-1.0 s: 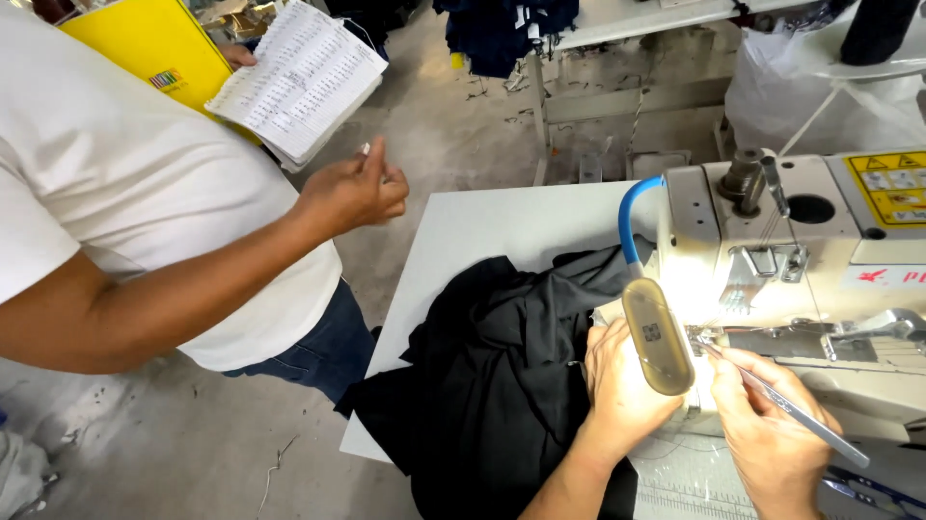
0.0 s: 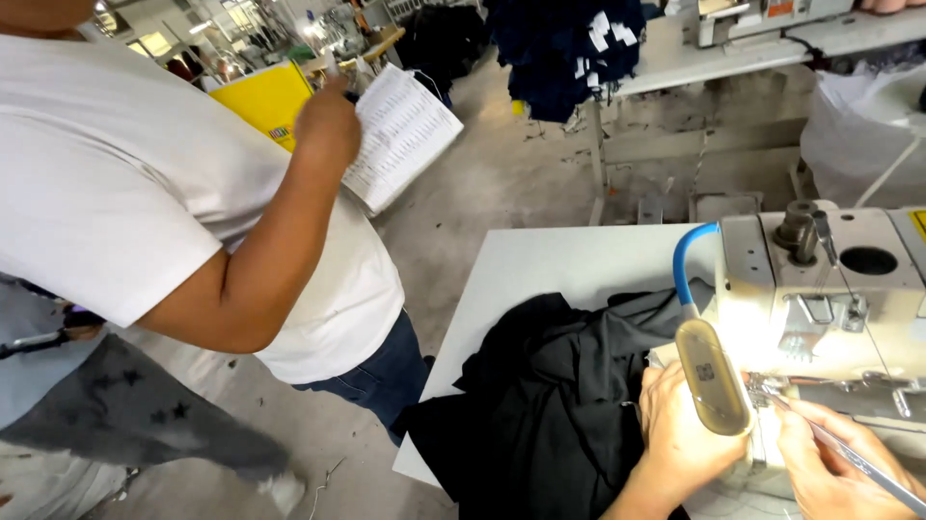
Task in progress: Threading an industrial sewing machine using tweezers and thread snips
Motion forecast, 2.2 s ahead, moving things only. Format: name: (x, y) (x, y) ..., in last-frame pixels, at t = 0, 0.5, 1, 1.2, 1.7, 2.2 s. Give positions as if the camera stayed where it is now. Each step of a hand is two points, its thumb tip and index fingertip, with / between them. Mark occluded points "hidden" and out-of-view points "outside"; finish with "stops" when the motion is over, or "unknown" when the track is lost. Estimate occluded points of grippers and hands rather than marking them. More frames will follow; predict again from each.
metal tweezers: (846, 452) (855, 460) (862, 461) (866, 463) (871, 467) (875, 471)
left hand: (755, 409)/(746, 392) (762, 410)/(750, 388) (756, 411)/(752, 389) (759, 398)/(738, 392) (740, 388)/(754, 377) (692, 429)/(695, 416)
right hand: (789, 423)/(770, 402) (799, 419)/(783, 404) (797, 406)/(806, 401) (800, 409)/(802, 403) (802, 419)/(807, 410) (802, 424)/(804, 412)

